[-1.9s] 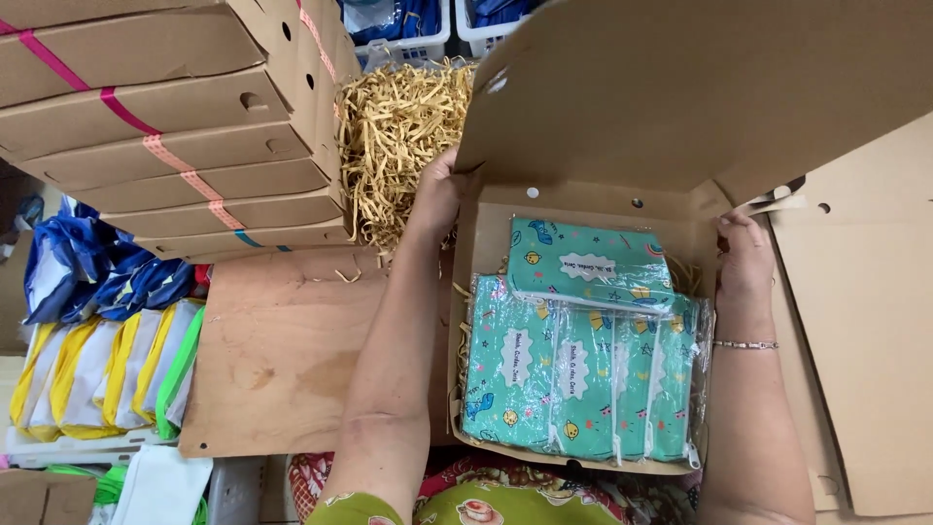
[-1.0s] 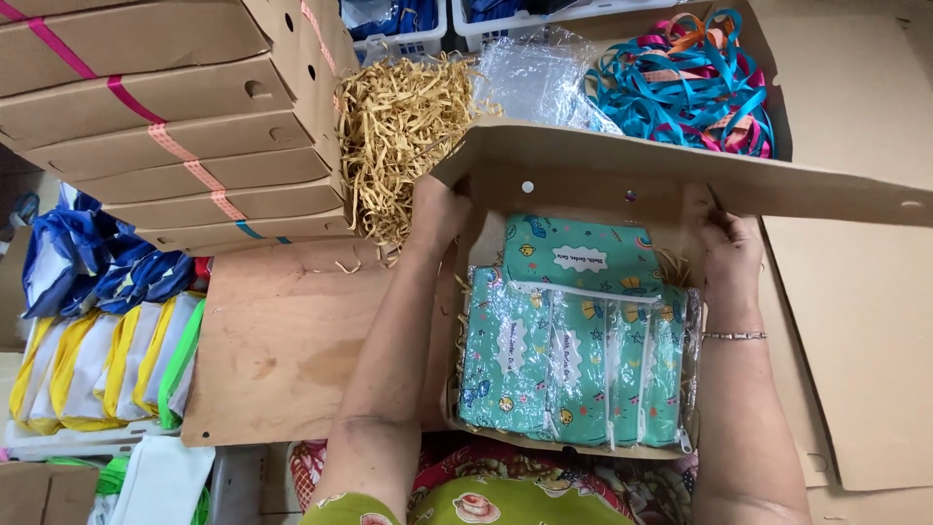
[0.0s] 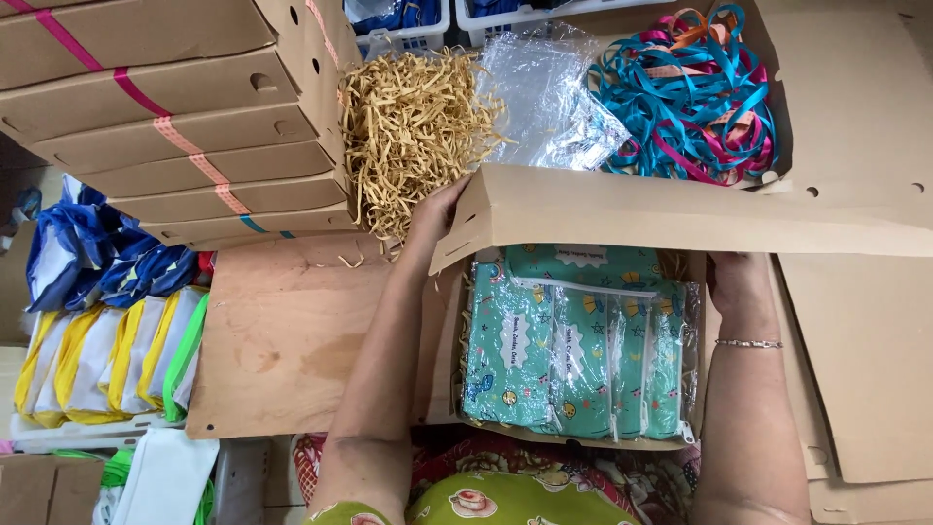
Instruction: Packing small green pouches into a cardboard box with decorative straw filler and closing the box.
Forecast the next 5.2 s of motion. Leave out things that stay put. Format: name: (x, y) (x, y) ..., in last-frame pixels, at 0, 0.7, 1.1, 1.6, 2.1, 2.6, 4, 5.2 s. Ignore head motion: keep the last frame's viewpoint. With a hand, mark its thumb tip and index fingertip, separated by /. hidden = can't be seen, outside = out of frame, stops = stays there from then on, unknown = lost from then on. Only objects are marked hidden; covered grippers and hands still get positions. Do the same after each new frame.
brown cardboard box with hinged lid: (583, 295) (579, 297) (577, 309) (578, 316) (577, 316) (578, 275) (616, 280) (617, 279)
left hand: (463, 211)/(467, 176) (469, 171)/(458, 194) (471, 239)/(441, 211) (484, 263)/(450, 256) (458, 260)/(465, 244) (477, 234)/(445, 224) (531, 210)/(483, 181) (500, 168)/(500, 167)
right hand: (699, 230)/(701, 220) (733, 261)/(715, 259) (714, 310)/(705, 282) (676, 332)/(687, 301) (688, 336)/(688, 304) (656, 296)/(670, 269) (691, 322)/(705, 286) (700, 324)/(715, 287)

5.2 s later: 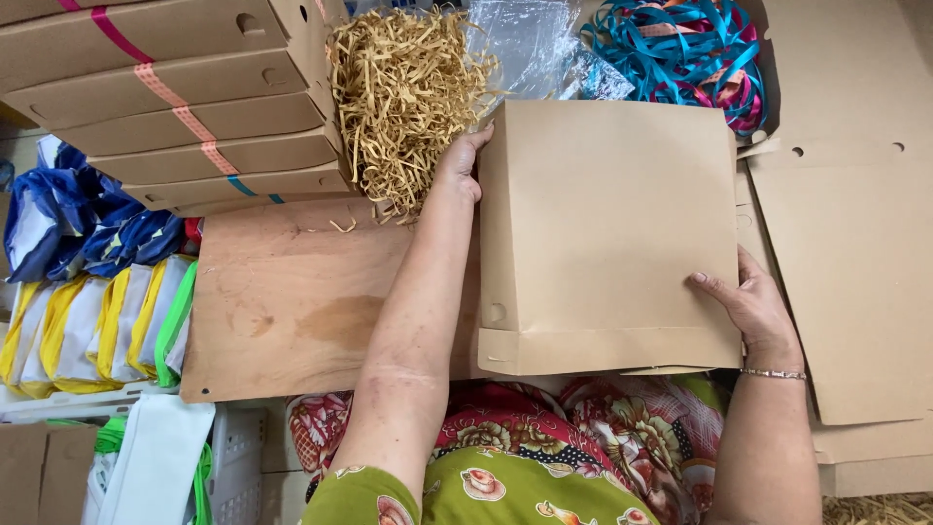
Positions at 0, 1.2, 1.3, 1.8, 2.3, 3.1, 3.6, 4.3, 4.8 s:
brown cardboard box with hinged lid: (612, 236) (616, 239) (618, 241) (618, 237) (607, 223) (613, 223) (601, 209) (605, 207) (602, 198)
left hand: (495, 126)/(495, 126) (488, 134)/(484, 117) (489, 138)/(497, 153) (488, 130)/(504, 118) (483, 158)/(474, 152) (467, 324)/(469, 265) (512, 320)/(509, 305) (527, 313)/(501, 303) (567, 298)/(546, 277)
right hand: (692, 276)/(706, 241) (694, 277)/(706, 245) (694, 278)/(704, 247) (693, 283)/(707, 249) (698, 259)/(705, 231) (689, 326)/(748, 270) (663, 336)/(705, 295) (579, 324)/(607, 284) (570, 298)/(563, 287)

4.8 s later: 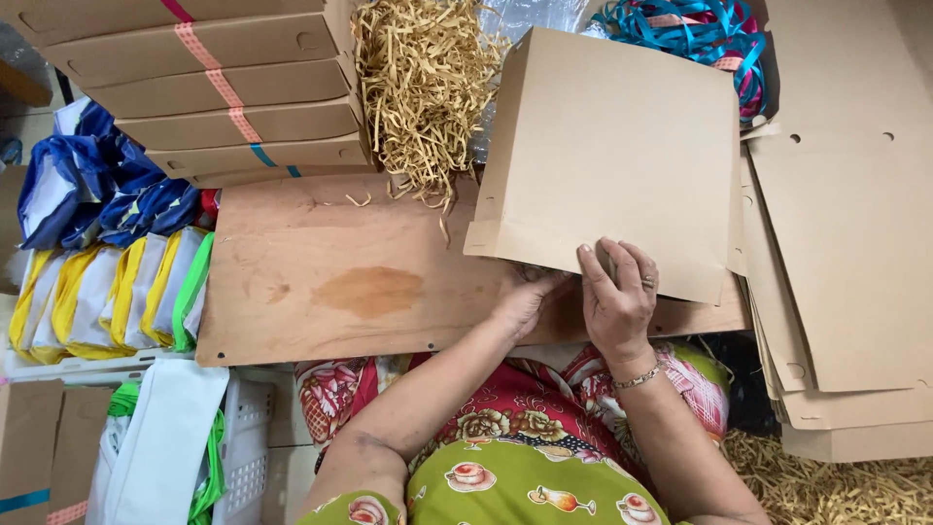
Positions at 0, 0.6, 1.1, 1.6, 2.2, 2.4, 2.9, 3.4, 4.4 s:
brown cardboard box with hinged lid: (615, 168) (622, 168) (625, 162) (626, 170) (628, 174) (631, 173) (633, 185) stops
left hand: (578, 267)/(557, 250) (557, 265)/(548, 243) (498, 268)/(464, 224) (539, 100)/(536, 85) (528, 128)/(547, 110) (541, 196)/(541, 172) (515, 245)/(528, 224) (521, 292)/(526, 227) (534, 267)/(528, 211)
right hand: (585, 260)/(578, 248) (586, 271)/(580, 262) (629, 235)/(623, 231) (685, 230)/(715, 214) (608, 285)/(611, 285) (612, 288)/(618, 290) (604, 331)/(603, 313) (581, 56)/(591, 53) (584, 100)/(616, 74)

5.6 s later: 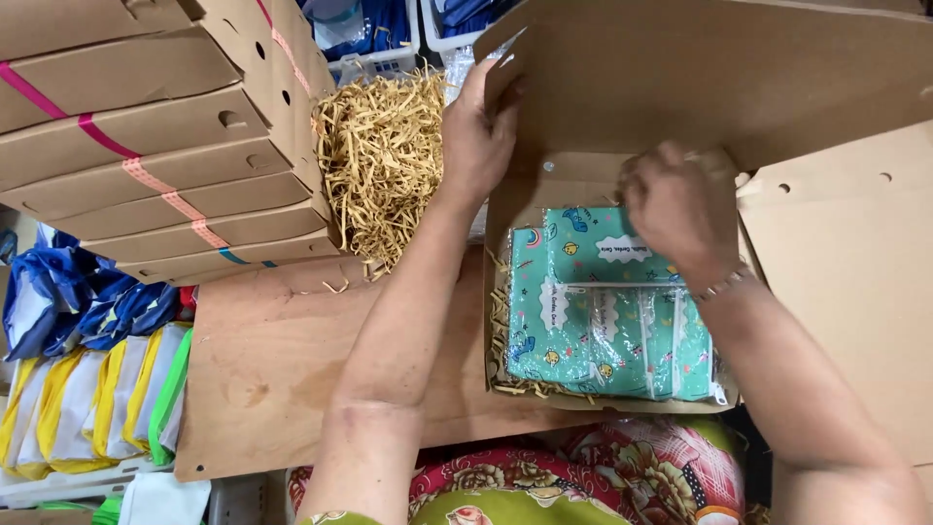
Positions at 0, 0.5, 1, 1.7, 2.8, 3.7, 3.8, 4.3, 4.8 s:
brown cardboard box with hinged lid: (612, 262) (599, 264) (599, 270) (601, 279) (618, 286) (618, 321) (611, 326) (583, 328) (588, 322)
left hand: (516, 92)/(511, 56) (528, 114)/(534, 90) (524, 164)/(529, 155) (591, 252)/(577, 239) (604, 242)/(586, 209) (506, 317)/(503, 298) (469, 320)/(477, 320) (510, 320)/(444, 285) (500, 318)/(491, 305)
right hand: (638, 176)/(632, 179) (570, 187)/(579, 203) (580, 203)/(579, 198) (739, 127)/(742, 139) (739, 290)/(750, 306) (681, 430)/(686, 431) (675, 430)/(677, 429) (565, 458)/(568, 453) (695, 368)/(728, 350)

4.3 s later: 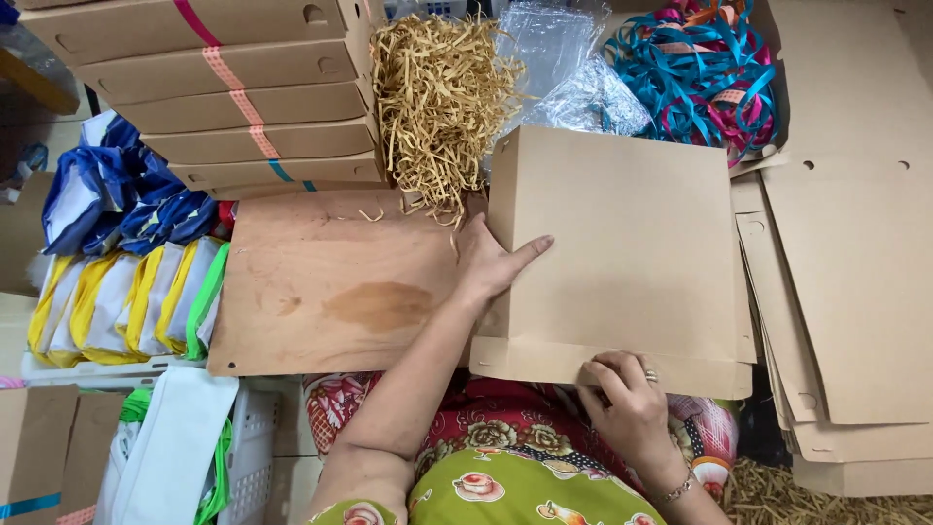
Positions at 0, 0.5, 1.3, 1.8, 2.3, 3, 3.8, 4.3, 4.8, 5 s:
brown cardboard box with hinged lid: (615, 255) (614, 264) (617, 220) (614, 219) (612, 222) (625, 224) (620, 214) (618, 212) stops
left hand: (548, 240)/(481, 213) (532, 247)/(521, 242) (507, 229)/(477, 215) (481, 254)/(482, 257) (512, 258)/(510, 239) (516, 269)/(515, 240) (485, 262)/(489, 261) (504, 233)/(506, 236) (504, 224)/(501, 224) (497, 227)/(495, 223)
right hand: (584, 375)/(588, 368) (712, 312)/(742, 304) (699, 286)/(730, 276) (512, 345)/(549, 295) (529, 285)/(521, 277) (493, 264)/(494, 223) (511, 217)/(509, 213) (480, 226)/(491, 222) (485, 219)/(496, 229) (490, 225)/(497, 230)

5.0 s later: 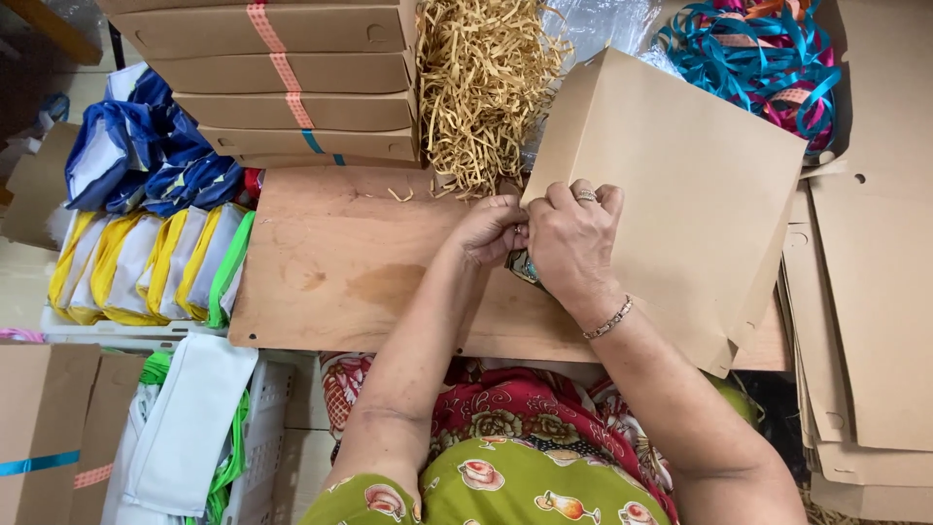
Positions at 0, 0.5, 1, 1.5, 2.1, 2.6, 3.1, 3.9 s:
brown cardboard box with hinged lid: (668, 204) (669, 205) (675, 203) (680, 201) (666, 204) (713, 202) (663, 199) (674, 211)
left hand: (532, 216)/(530, 212) (530, 216)/(529, 210) (545, 222)/(547, 211) (551, 219)/(543, 222) (538, 219)/(537, 212) (566, 283)/(569, 269) (593, 293)/(588, 282) (593, 294)/(596, 283)
right hand: (531, 214)/(538, 221) (524, 212)/(538, 217) (550, 210)/(547, 207) (540, 246)/(544, 241) (750, 291)/(744, 291) (783, 310)/(816, 268) (756, 233)/(796, 216) (717, 306)/(721, 301)

